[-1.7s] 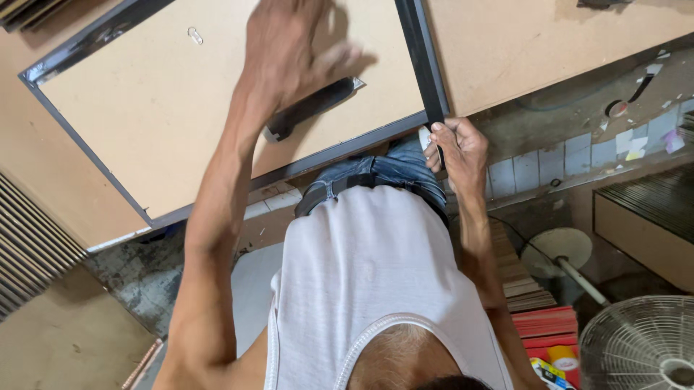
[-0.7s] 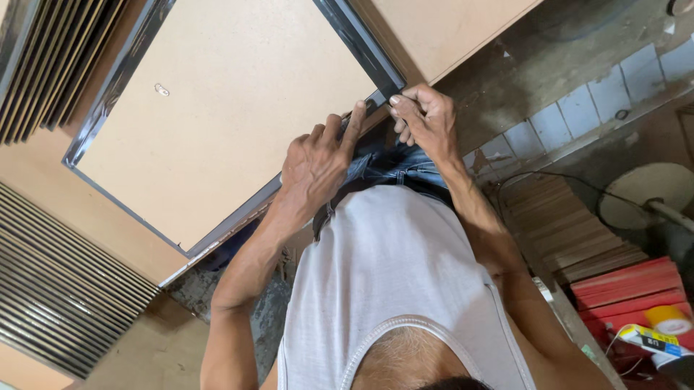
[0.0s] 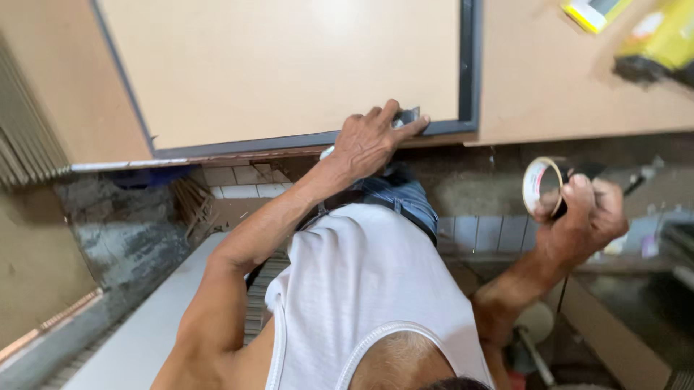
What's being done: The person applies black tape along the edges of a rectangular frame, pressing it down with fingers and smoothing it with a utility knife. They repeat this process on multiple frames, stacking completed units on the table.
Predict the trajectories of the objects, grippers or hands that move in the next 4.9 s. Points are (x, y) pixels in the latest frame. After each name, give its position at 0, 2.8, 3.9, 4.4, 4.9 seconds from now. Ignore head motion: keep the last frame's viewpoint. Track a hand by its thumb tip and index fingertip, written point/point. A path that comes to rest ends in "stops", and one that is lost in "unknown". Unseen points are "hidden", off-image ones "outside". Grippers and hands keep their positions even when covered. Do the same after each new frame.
black tape roll: (549, 188) (209, 189) (216, 193) (204, 185) (199, 187)
black and grey utility knife: (385, 126) (173, 132) (173, 132) (168, 126) (78, 141)
left hand: (392, 132)/(424, 114) (205, 151)/(193, 104) unknown
right hand: (576, 182)/(571, 190) (214, 179)/(225, 179) (216, 173)/(217, 182) (207, 174)/(207, 183) (201, 170)/(202, 180)

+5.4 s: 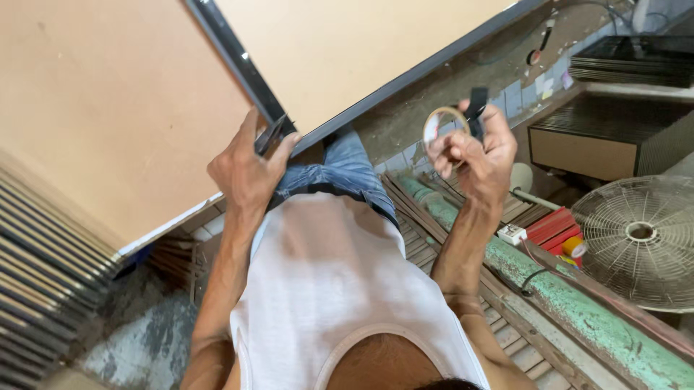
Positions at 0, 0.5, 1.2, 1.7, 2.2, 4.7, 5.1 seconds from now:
black tape roll: (452, 133) outside outside outside outside outside outside
black and grey utility knife: (267, 140) (274, 149) (259, 157) (396, 12) outside stops
black-edged rectangular picture frame: (347, 38) outside outside outside stops
left hand: (300, 139)/(255, 104) (288, 151)/(252, 136) (278, 165)/(251, 148) outside outside unknown
right hand: (460, 133)/(469, 110) outside outside outside outside outside outside

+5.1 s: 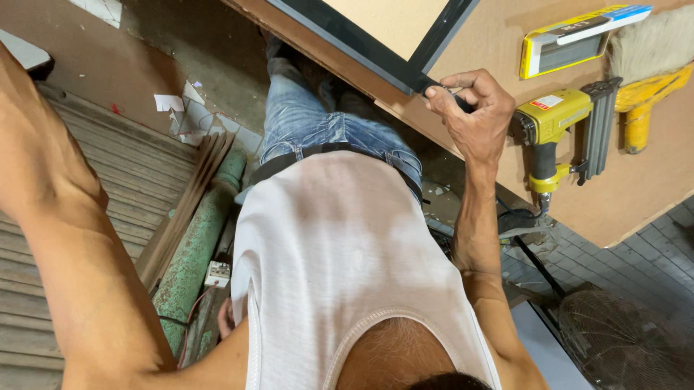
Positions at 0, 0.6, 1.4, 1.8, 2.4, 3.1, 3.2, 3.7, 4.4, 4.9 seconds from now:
black tape roll: (460, 102) (434, 100) (426, 87) (422, 92) (417, 103) (405, 102) (404, 103) (449, 104) (453, 51) (489, 53)
black and grey utility knife: outside outside outside outside outside (378, 110) (380, 111) (371, 116) outside hidden
black-edged rectangular picture frame: (385, 22) (385, 22) (385, 22) (385, 22) (385, 22) (385, 22) (385, 22) (385, 22) outside outside
right hand: (433, 89)/(447, 84) (422, 84)/(423, 76) (429, 66)/(432, 50) (422, 71)/(423, 61) (404, 86)/(405, 92) (392, 87)/(395, 97) (392, 88)/(395, 97) (435, 103)/(439, 98) (395, 48)/(461, 36) (449, 29)/(497, 42)

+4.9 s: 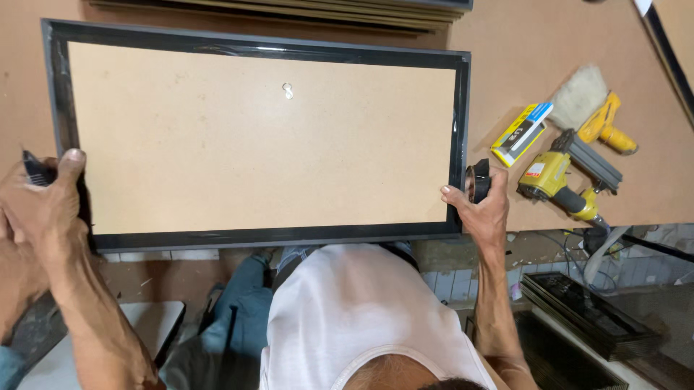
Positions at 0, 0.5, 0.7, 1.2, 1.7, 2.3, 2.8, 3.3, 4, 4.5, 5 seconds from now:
black tape roll: (477, 181) outside outside outside (506, 78) (370, 152) (396, 99) (390, 71) (408, 70) (493, 78) (482, 80)
black and grey utility knife: (38, 173) outside outside outside (135, 80) (299, 187) stops
black-edged rectangular picture frame: (266, 141) outside outside outside outside stops
left hand: (76, 159)/(66, 164) outside outside outside (186, 80)/(149, 49) (354, 143)/(348, 137) (102, 70)/(94, 73) (90, 51)/(87, 65) (150, 98)/(99, 76) (167, 121)/(134, 91) (186, 111)/(131, 86)
right hand: (446, 183)/(477, 172) outside outside (448, 23)/outside (480, 68)/(501, 64) (355, 162)/(354, 139) (384, 100)/(379, 65) (370, 70)/(368, 37) (402, 69)/(396, 36) (468, 76)/(473, 73) (460, 80)/(465, 77)

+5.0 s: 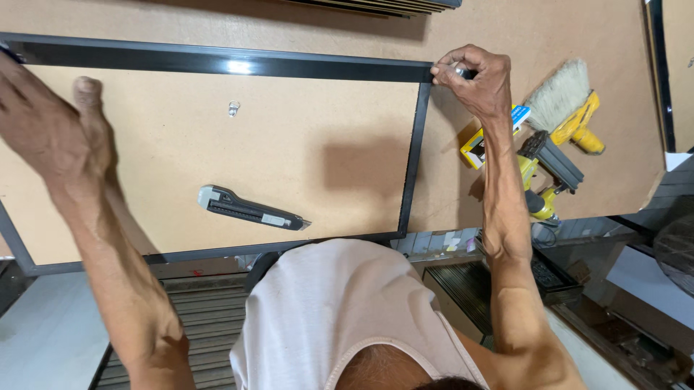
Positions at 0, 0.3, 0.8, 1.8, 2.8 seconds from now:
black tape roll: (462, 71) (454, 71) (433, 65) (450, 65) (426, 81)
left hand: (97, 96)/(10, 62) (296, 99)/(220, 65) (427, 114)/(417, 58) unknown
right hand: (438, 68)/(443, 65) (431, 63)/(436, 62) (427, 52)/(421, 54) (440, 40)/(435, 32) (415, 59)/(411, 54)

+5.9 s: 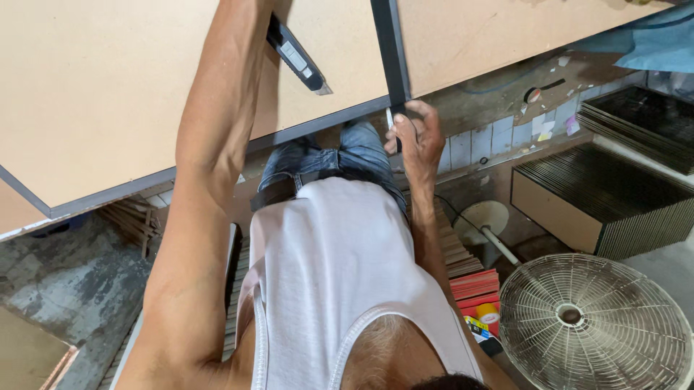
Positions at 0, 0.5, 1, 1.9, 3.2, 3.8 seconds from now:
black tape roll: (397, 130) (402, 134) (400, 127) (398, 124) (335, 152) (93, 162)
black and grey utility knife: (295, 54) (295, 54) (295, 54) hidden (143, 62) (108, 117)
right hand: (399, 118)/(409, 104) (400, 111)/(405, 98) (408, 107)/(402, 113) (402, 101)/(395, 111) (342, 146)/(342, 135) (78, 166)/(77, 134)

